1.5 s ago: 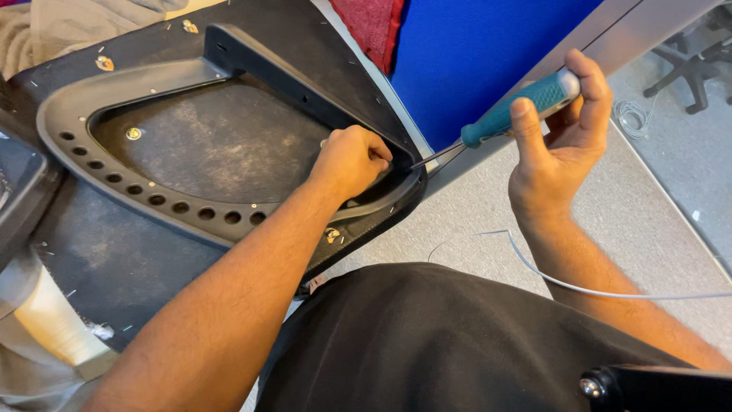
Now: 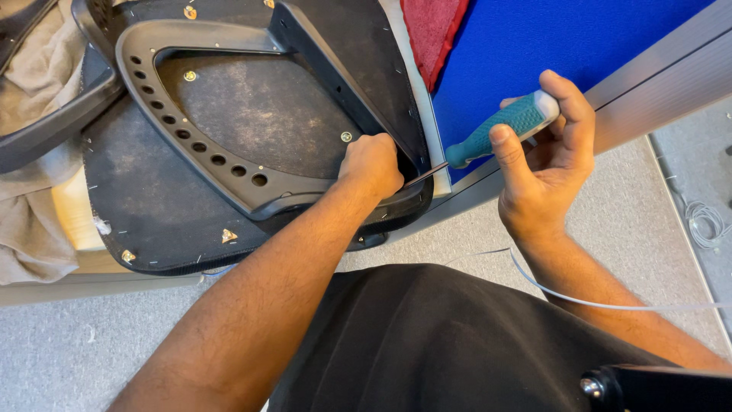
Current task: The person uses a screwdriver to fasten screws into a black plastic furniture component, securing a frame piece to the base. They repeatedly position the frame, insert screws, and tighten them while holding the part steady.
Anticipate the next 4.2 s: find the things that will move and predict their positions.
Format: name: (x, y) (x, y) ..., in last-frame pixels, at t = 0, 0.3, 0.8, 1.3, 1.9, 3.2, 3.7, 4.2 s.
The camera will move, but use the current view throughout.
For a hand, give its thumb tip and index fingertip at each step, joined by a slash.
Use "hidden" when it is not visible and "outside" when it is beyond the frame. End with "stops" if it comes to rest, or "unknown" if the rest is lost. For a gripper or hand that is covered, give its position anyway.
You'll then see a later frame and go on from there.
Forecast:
teal-handled screwdriver: (489, 136) (497, 135) (510, 133) (484, 127) (476, 122) (463, 115) (456, 112) (454, 114)
left hand: (393, 176)/(388, 165) (397, 173)/(388, 157) (399, 174)/(390, 163) (394, 179)/(394, 167) (397, 179)/(394, 170) (415, 203)/(392, 163) stops
right hand: (497, 132)/(545, 89) (499, 129)/(550, 87) (507, 133)/(561, 90) (478, 130)/(524, 93) (471, 125)/(518, 80) (479, 101)/(488, 59) (469, 104)/(467, 71) (466, 85)/(466, 54)

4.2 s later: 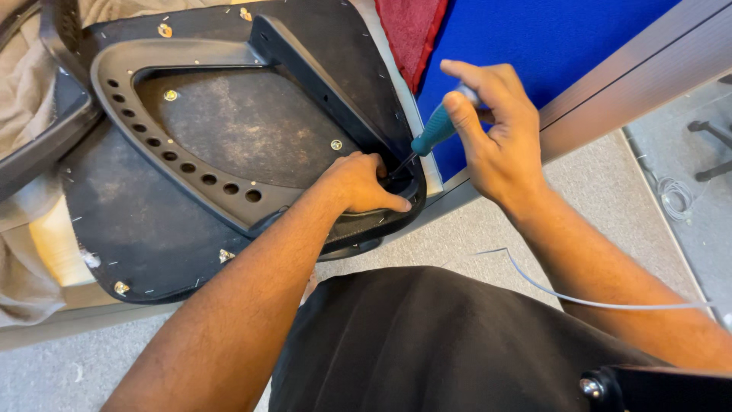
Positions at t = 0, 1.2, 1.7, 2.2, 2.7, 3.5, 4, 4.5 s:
teal-handled screwdriver: (435, 130) (429, 134) (429, 137) (435, 141) (313, 95) (261, 249) stops
left hand: (407, 211)/(381, 174) (408, 210)/(381, 174) (409, 210)/(381, 171) (411, 205)/(380, 170) (280, 112)/(199, 86) (48, 213)/(236, 202) (77, 212)/(236, 210) (245, 131)/(278, 178)
right hand: (449, 97)/(447, 67) (426, 117)/(434, 71) (428, 134)/(447, 89) (428, 124)/(456, 90) (327, 80)/(349, 39) (671, 40)/(514, 129) (656, 30)/(511, 128) (548, 48)/(468, 127)

